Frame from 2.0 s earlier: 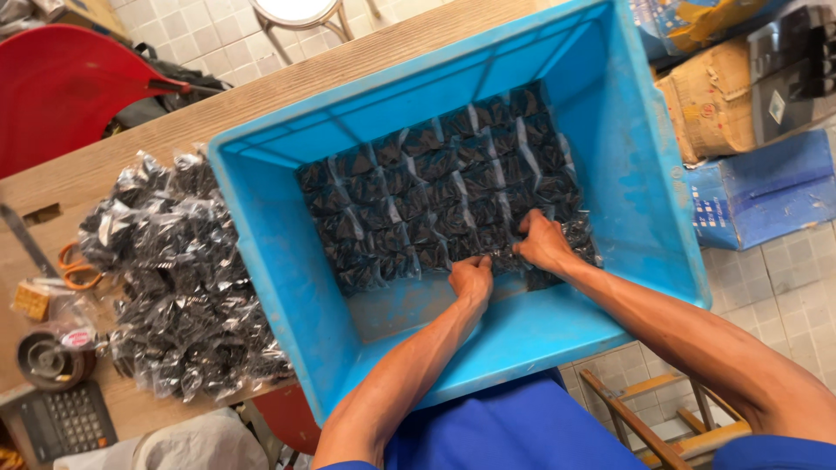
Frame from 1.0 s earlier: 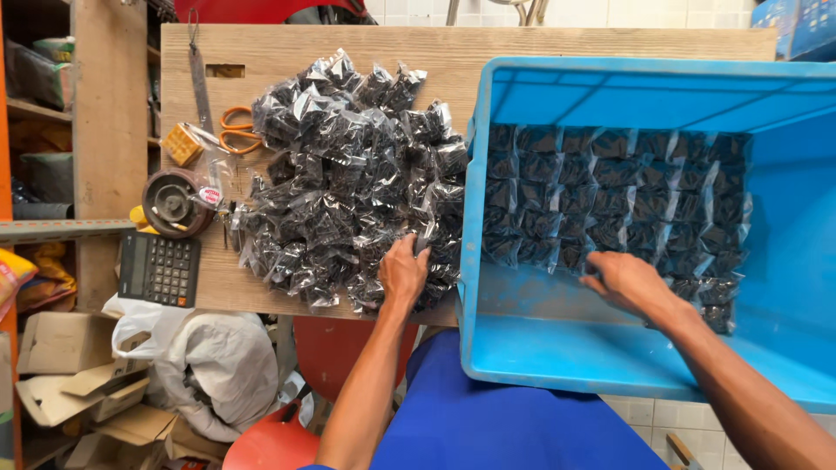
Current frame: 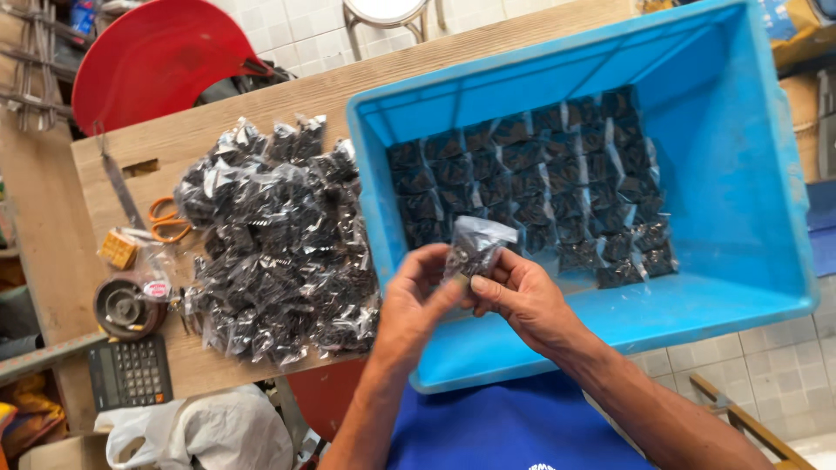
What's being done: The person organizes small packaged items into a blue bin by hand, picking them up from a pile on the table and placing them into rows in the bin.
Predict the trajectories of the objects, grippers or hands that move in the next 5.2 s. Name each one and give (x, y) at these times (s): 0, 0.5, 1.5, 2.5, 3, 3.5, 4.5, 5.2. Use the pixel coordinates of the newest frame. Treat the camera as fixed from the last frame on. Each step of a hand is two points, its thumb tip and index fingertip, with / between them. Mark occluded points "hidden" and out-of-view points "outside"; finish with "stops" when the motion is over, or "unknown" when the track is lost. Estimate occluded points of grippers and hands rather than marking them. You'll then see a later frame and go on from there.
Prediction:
clear packet of black parts: (475, 251) (525, 274) (540, 267) (553, 270) (554, 272) (557, 276) (562, 288) (558, 292)
left hand: (456, 277)/(444, 248) (521, 277)/(507, 280) (541, 268)/(529, 260) (543, 274)/(539, 261) (550, 277)/(544, 265) (551, 278)/(546, 263) (547, 271)/(552, 292) (550, 275)/(543, 276)
right hand: (468, 283)/(470, 274) (565, 260)/(555, 239) (547, 283)/(552, 272) (558, 285)/(561, 259) (545, 288)/(557, 270) (550, 293)/(561, 279) (554, 299)/(556, 288) (551, 298)/(551, 283)

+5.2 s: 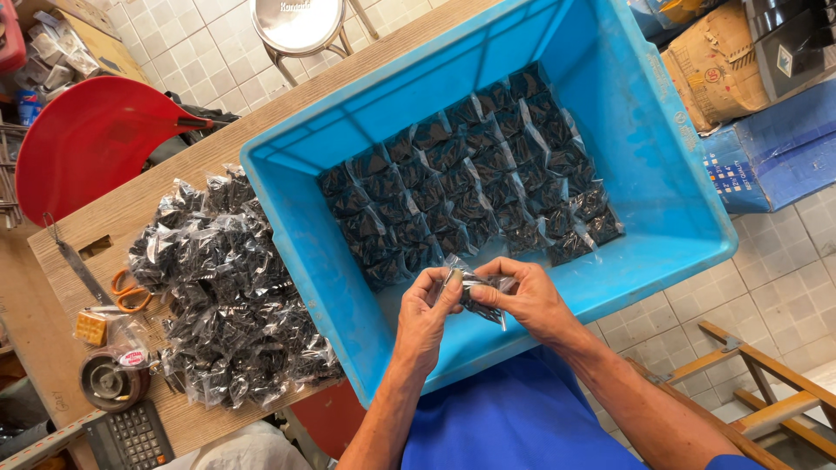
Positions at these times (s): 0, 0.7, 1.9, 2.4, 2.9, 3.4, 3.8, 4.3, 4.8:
clear packet of black parts: (477, 290) (470, 282) (524, 267) (531, 259) (544, 253) stops
left hand: (461, 276)/(462, 277) (479, 290)/(466, 289) (530, 266)/(516, 263) (514, 264)/(503, 268) (537, 253)/(538, 246) (538, 254)/(538, 249) (538, 260)/(532, 234) (542, 251)/(549, 230) (558, 268)/(573, 240)
right hand: (470, 297)/(472, 281) (473, 296)/(478, 246) (548, 222)/(552, 206) (551, 228)/(551, 215) (550, 224)/(554, 212) (552, 222)/(555, 209) (554, 221)/(557, 208) (554, 216)/(558, 203) (558, 211)/(561, 200)

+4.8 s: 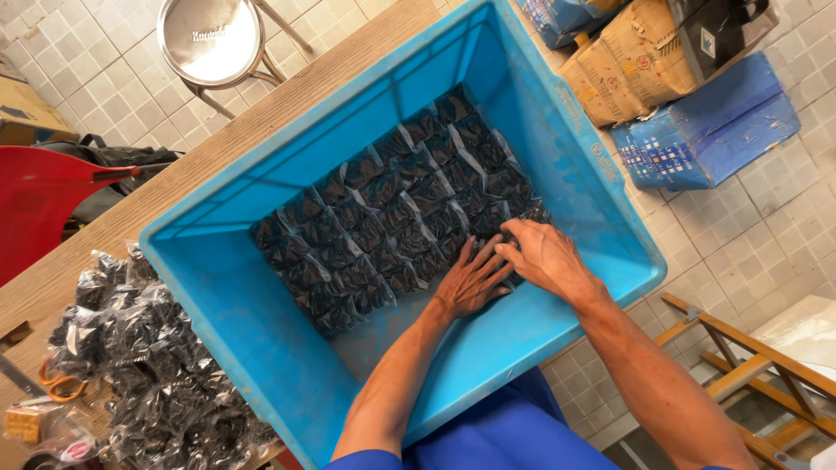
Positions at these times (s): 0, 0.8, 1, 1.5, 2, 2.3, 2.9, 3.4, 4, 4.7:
left hand: (511, 292)/(522, 262) (477, 208)/(452, 170) (458, 201)/(431, 165) (444, 199)/(401, 165) (436, 195)/(400, 165) (396, 196)/(350, 178) (351, 216)/(305, 207) (376, 252)/(325, 242) (355, 254)/(305, 244) (278, 360)/(256, 368)
right hand: (499, 245)/(502, 230) (503, 240)/(507, 224) (499, 240)/(504, 225) (486, 264)/(488, 244) (432, 170)/(430, 140) (422, 171)/(420, 140) (433, 167)/(431, 132) (438, 249)/(426, 212) (432, 244)/(421, 208) (289, 376)/(269, 328)

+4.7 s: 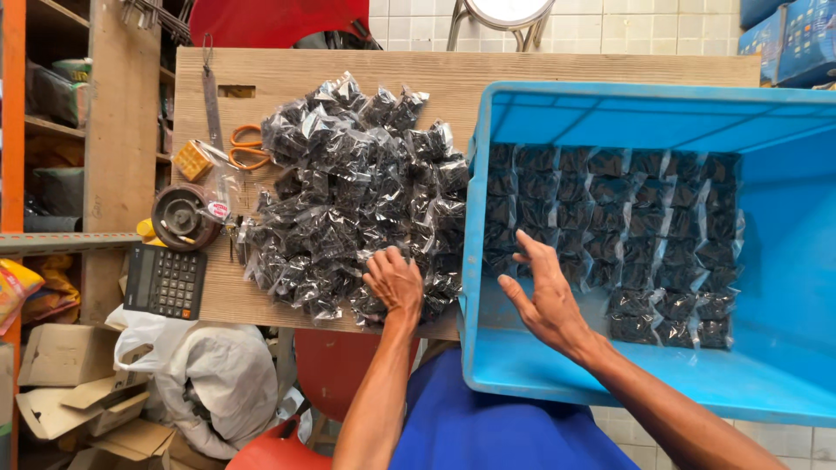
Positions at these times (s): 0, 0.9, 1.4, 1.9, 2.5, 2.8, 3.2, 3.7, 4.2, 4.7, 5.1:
clear packet of black parts: (384, 265) (559, 303) (633, 315) (644, 316) (657, 324) (663, 331) (656, 335) (633, 325) (606, 291) (580, 300) (581, 303)
left hand: (411, 263)/(396, 256) (549, 314)/(535, 287) (618, 311)/(605, 302) (620, 297)/(618, 275) (646, 300)/(648, 300) (635, 300)/(625, 309) (639, 301)/(634, 310) (629, 318)/(617, 311) (615, 298)/(590, 281) (580, 311)/(562, 296) (560, 307)/(550, 304)
right hand: (503, 279)/(519, 231) (566, 323)/(574, 306) (622, 339)/(649, 296) (644, 362)/(663, 359) (644, 327)/(658, 301) (633, 334)/(657, 301) (640, 326)/(650, 309) (628, 341)/(641, 306) (619, 303)/(621, 281) (602, 314)/(599, 292) (604, 305)/(605, 300)

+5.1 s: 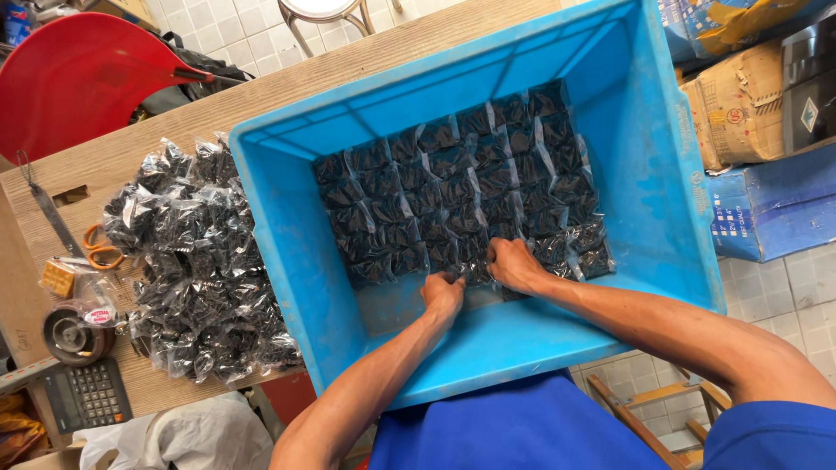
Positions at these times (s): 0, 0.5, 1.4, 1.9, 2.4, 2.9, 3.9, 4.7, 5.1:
clear packet of black parts: hidden hidden (285, 331) (253, 382) (430, 362) (429, 321) (414, 311) (435, 287) (477, 293)
left hand: (462, 280)/(454, 279) (458, 264)/(449, 272) (311, 339)/(303, 341) (229, 395)/(230, 401) (326, 329)/(352, 305) (447, 340)/(446, 319) (417, 306)/(411, 296) (440, 291)/(430, 273) (476, 299)/(465, 292)
right hand: (489, 267)/(491, 261) (476, 271)/(471, 263) (411, 308)/(412, 291) (292, 381)/(294, 343) (437, 343)/(438, 309) (447, 308)/(452, 259) (421, 332)/(433, 275) (445, 305)/(449, 278) (489, 295)/(494, 296)

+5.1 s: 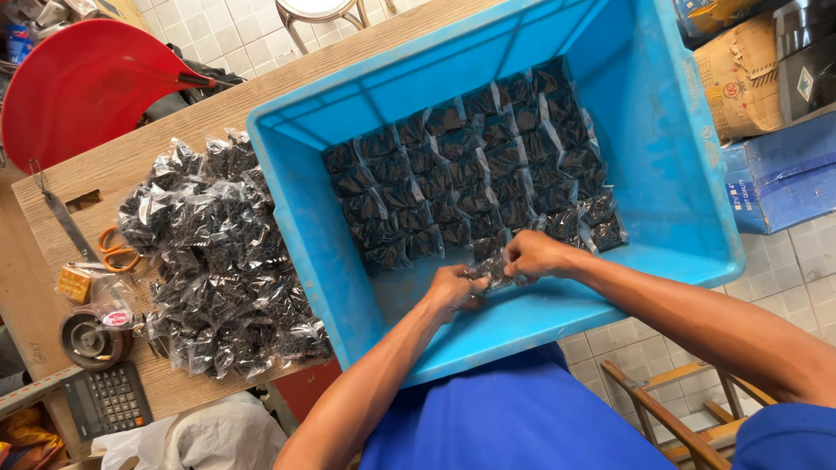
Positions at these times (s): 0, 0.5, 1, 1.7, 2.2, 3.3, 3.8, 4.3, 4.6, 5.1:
clear packet of black parts: hidden hidden hidden hidden hidden (275, 359) (371, 323) (416, 295) (438, 293) (438, 290)
left hand: (490, 279)/(479, 275) (484, 286)/(469, 282) (487, 275)/(481, 261) (490, 286)/(487, 243) (455, 275)/(437, 239) (294, 369)/(251, 362) (367, 344)/(361, 312) (418, 301)/(403, 275) (436, 295)/(431, 289) (441, 295)/(434, 289)
right hand: (503, 274)/(509, 274) (516, 276)/(522, 275) (518, 257)/(518, 261) (507, 256)/(505, 245) (494, 281)/(489, 261) (343, 348)/(344, 322) (377, 338)/(375, 306) (423, 318)/(427, 288) (441, 314)/(446, 272) (446, 301)/(446, 266)

